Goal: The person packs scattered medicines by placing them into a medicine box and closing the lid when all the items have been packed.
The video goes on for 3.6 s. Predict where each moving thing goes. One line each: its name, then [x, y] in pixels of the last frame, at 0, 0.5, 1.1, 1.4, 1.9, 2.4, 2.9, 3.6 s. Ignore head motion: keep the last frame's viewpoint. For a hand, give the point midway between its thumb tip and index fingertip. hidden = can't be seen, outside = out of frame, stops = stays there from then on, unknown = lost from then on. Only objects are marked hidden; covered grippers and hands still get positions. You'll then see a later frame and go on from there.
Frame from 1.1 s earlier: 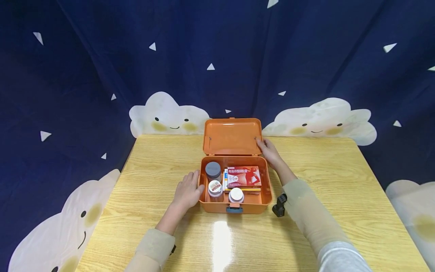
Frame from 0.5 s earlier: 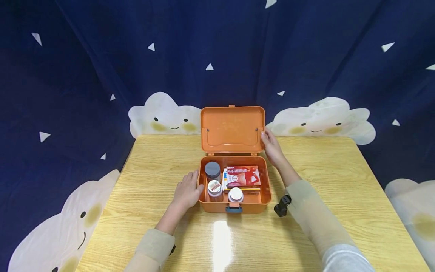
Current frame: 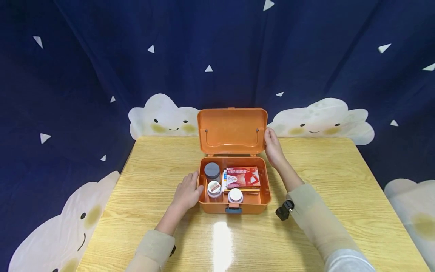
orange medicine box lid: [232, 131] [234, 133] [235, 138] [236, 141] [235, 147] [236, 162] [234, 177] [234, 181]
left hand: [203, 178] [203, 178] [195, 155] [193, 136] [201, 139] [203, 154] [207, 176] [210, 186]
right hand: [266, 129] [269, 132] [272, 139] [272, 142] [273, 149] [271, 157] [266, 178] [264, 185]

